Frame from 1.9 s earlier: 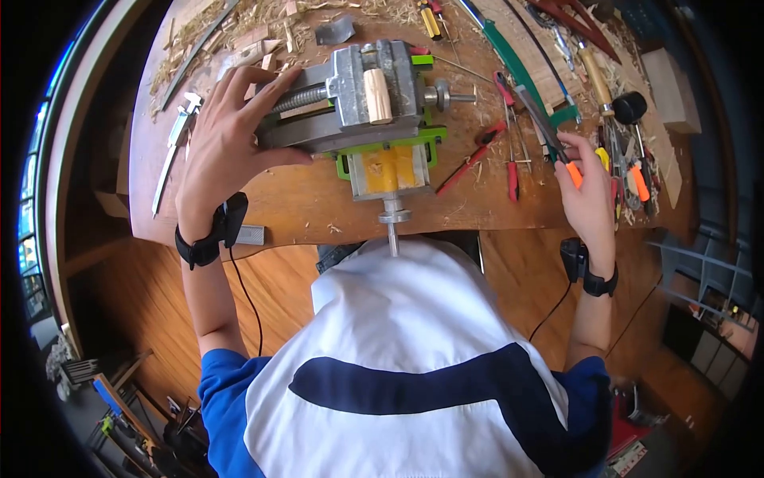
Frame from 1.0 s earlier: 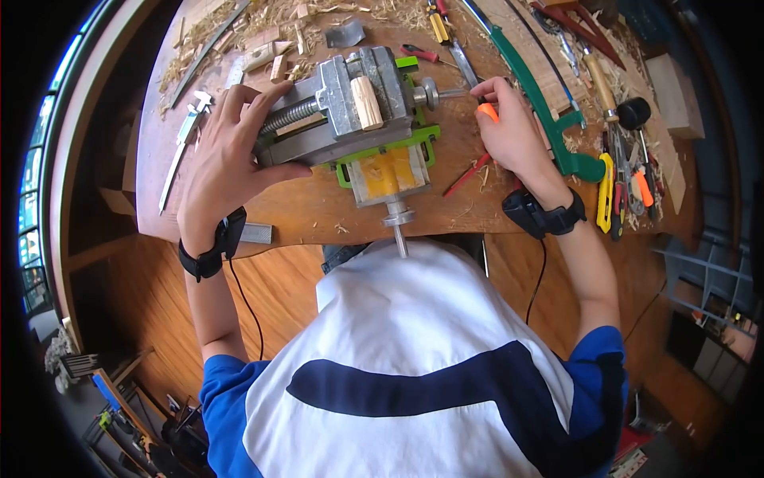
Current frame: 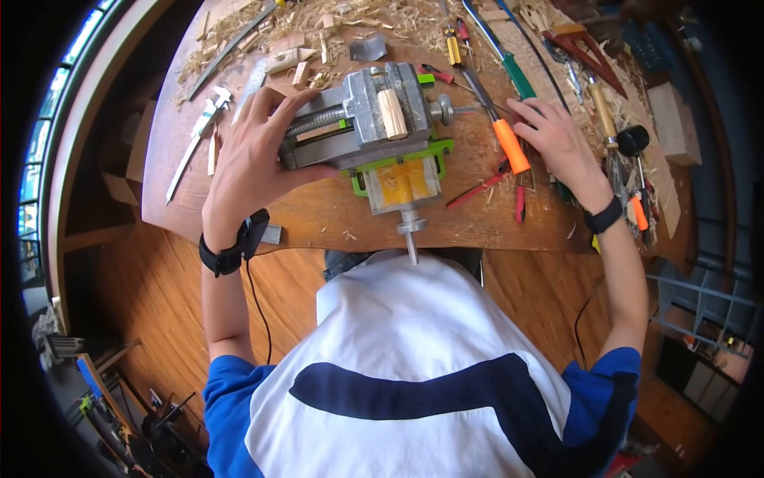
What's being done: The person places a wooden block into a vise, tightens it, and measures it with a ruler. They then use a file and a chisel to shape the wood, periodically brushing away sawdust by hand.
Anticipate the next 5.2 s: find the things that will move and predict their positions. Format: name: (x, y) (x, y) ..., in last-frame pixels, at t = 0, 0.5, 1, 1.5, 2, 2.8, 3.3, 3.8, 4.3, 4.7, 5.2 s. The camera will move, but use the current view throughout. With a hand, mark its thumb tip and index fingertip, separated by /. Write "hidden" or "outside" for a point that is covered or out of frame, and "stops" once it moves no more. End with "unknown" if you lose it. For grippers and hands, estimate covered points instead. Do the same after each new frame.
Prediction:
small pointed metal file: (529, 149) (519, 141) (522, 145) (531, 115) (500, 119) (425, 133) (419, 129) (421, 126) (420, 129) (432, 143) (435, 144)
grey and green metal vise: (375, 131) (377, 131) (378, 133) (377, 135) (377, 142) (374, 145) stops
left hand: (326, 166)/(315, 90) (328, 166)/(319, 94) (329, 167)/(320, 96) (328, 168)/(318, 94) (321, 192)/(334, 109) (320, 200)/(328, 120) (321, 200)/(328, 118) (321, 201)/(327, 120) (324, 202)/(328, 121) (326, 202)/(334, 120) (316, 201)/(330, 121)
right hand: (534, 135)/(522, 124) (531, 132)/(519, 107) (534, 129)/(526, 121) (547, 99)/(543, 91) (571, 147)/(567, 128) (455, 191)/(415, 138) (451, 184)/(410, 133) (461, 180)/(422, 136) (454, 188)/(412, 135) (462, 205)/(426, 149) (464, 206)/(426, 150)

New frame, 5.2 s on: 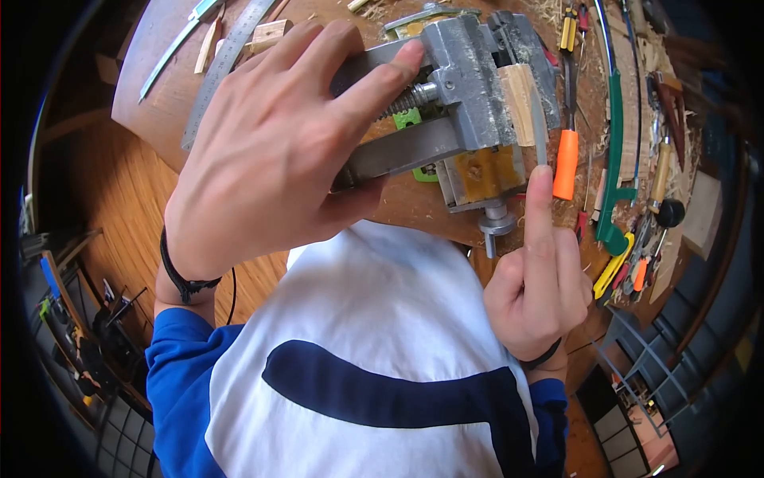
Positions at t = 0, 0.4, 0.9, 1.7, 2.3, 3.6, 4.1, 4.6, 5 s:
small pointed metal file: (542, 158) (534, 124) (537, 148) (571, 194) (540, 152) (536, 144) (537, 143) (535, 158) (534, 161)
left hand: (346, 164)/(418, 55) (372, 157)/(420, 54) (377, 157)/(428, 55) (367, 152)/(418, 54) (379, 152)/(431, 55) (382, 152)/(434, 59) (380, 152)/(433, 62) (384, 154)/(428, 61) (380, 143)/(415, 50)
right hand: (539, 253)/(540, 171) (543, 235)/(532, 140) (547, 254)/(534, 164) (544, 255)/(560, 206) (520, 219)/(542, 162) (526, 210)/(539, 151) (521, 210)/(538, 150) (524, 231)/(533, 169) (522, 230)/(530, 170)

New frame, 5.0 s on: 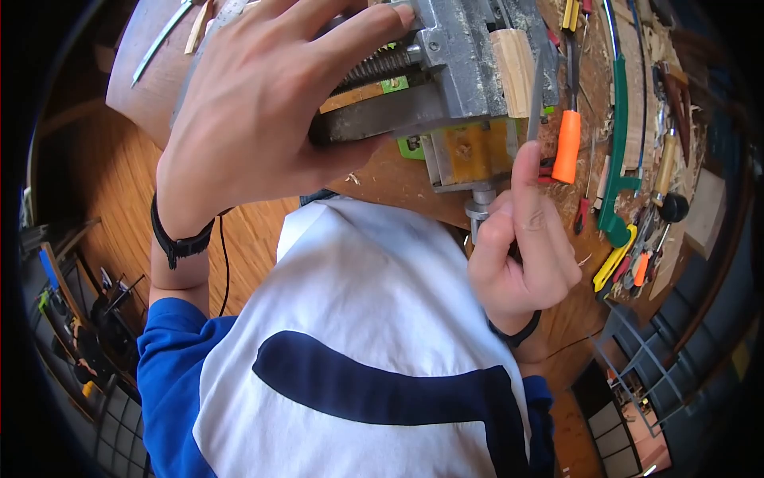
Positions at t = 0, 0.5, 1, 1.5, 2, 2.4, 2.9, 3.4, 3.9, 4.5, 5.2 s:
small pointed metal file: (532, 133) (535, 146) (534, 125) (533, 150) (536, 129) (535, 144) (533, 156) (533, 123) (535, 111) (529, 87) (534, 128)
left hand: (364, 113)/(400, 12) (369, 125)/(406, 15) (371, 116)/(416, 13) (366, 101)/(411, 6) (361, 107)/(404, 13) (361, 102)/(413, 5) (361, 111)/(400, 9) (352, 118)/(415, 27) (354, 117)/(411, 29) (359, 119)/(406, 34) (362, 117)/(406, 36)
right hand: (520, 209)/(528, 141) (521, 215)/(528, 149) (517, 202)/(527, 131) (517, 215)/(528, 145) (526, 207)/(530, 130) (530, 219)/(530, 142) (521, 225)/(523, 152) (527, 205)/(527, 126) (529, 198)/(531, 118) (533, 185)/(528, 108) (529, 206)/(533, 127)

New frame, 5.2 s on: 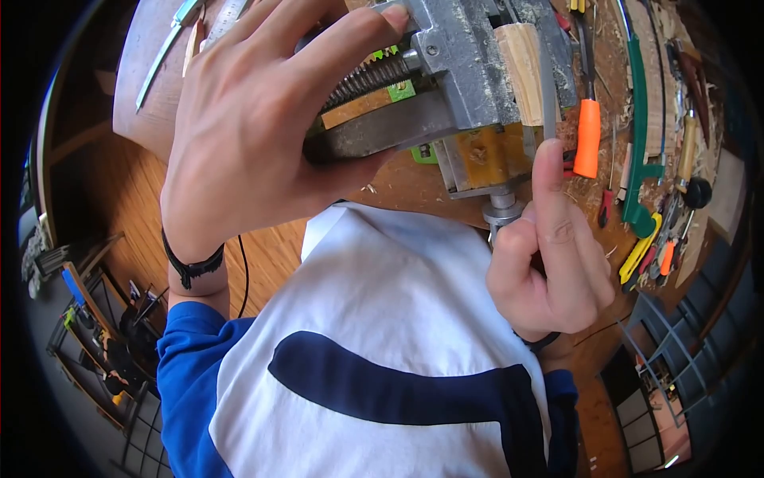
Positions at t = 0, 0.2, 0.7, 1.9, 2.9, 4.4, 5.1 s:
small pointed metal file: (550, 131) (546, 164) (549, 134) (547, 146) (549, 122) (544, 172) (544, 168)
left hand: (365, 132)/(397, 42) (368, 130)/(402, 44) (366, 131)/(399, 40) (360, 126)/(392, 23) (363, 133)/(395, 46) (355, 136)/(396, 34) (366, 134)/(391, 45)
right hand: (548, 215)/(548, 133) (541, 233)/(542, 159) (542, 214)/(539, 135) (541, 231)/(543, 147) (545, 218)/(546, 125) (535, 242)/(541, 164) (534, 240)/(541, 164)

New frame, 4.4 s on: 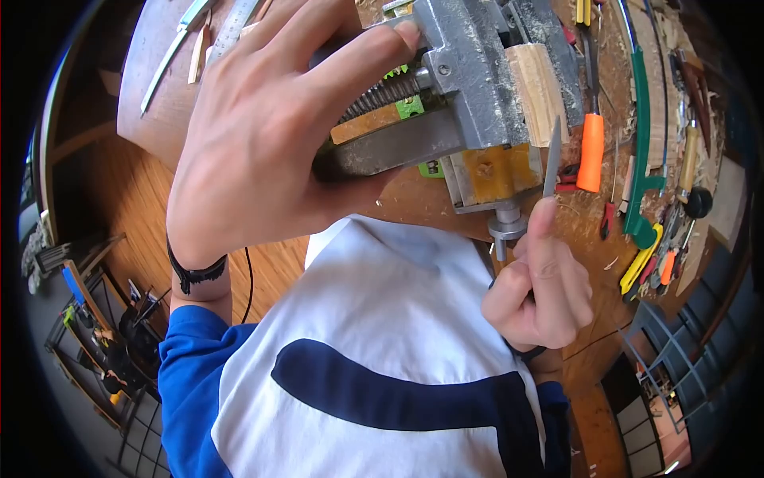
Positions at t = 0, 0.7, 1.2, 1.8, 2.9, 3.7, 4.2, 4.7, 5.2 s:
small pointed metal file: (549, 190) (549, 186) (556, 119) (548, 200) (553, 164) (552, 166) (549, 190) (556, 130) (554, 151)
right hand: (538, 257)/(546, 183) (538, 255)/(546, 183) (559, 223)/(553, 122) (530, 263)/(545, 200) (545, 243)/(549, 166) (543, 243)/(548, 169) (538, 262)/(545, 192) (550, 228)/(555, 136) (547, 235)/(553, 151)

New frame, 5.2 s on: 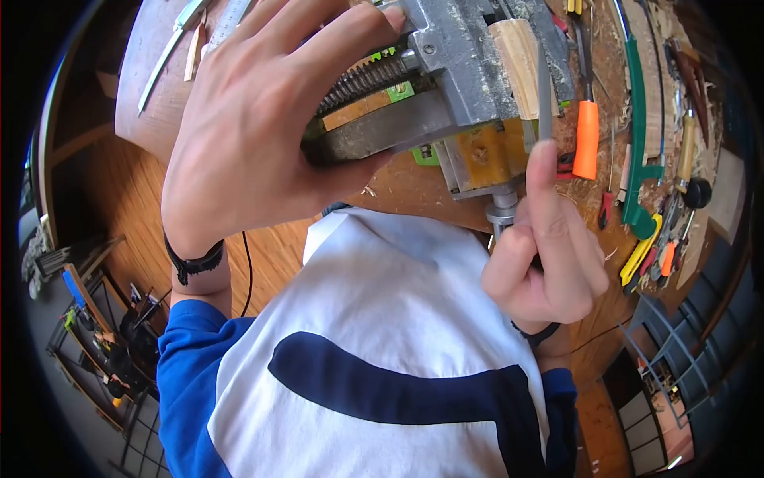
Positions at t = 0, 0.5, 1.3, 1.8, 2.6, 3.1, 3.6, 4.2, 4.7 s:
small pointed metal file: (546, 131) (543, 158) (549, 133) (549, 124) (545, 166) (547, 144) (548, 121) (547, 109) (549, 108)
left hand: (360, 136)/(390, 47) (360, 133)/(391, 42) (359, 134)/(397, 39) (361, 136)/(399, 37) (363, 137)/(393, 40) (364, 136)/(395, 38) (362, 146)/(382, 25) (363, 139)/(397, 37) (375, 135)/(393, 19)
right hand: (542, 218)/(544, 130) (539, 232)/(542, 152) (554, 229)/(550, 136) (553, 222)/(546, 135) (546, 252)/(539, 177) (551, 239)/(546, 150) (552, 222)/(545, 135) (555, 217)/(543, 126) (549, 215)/(546, 121)

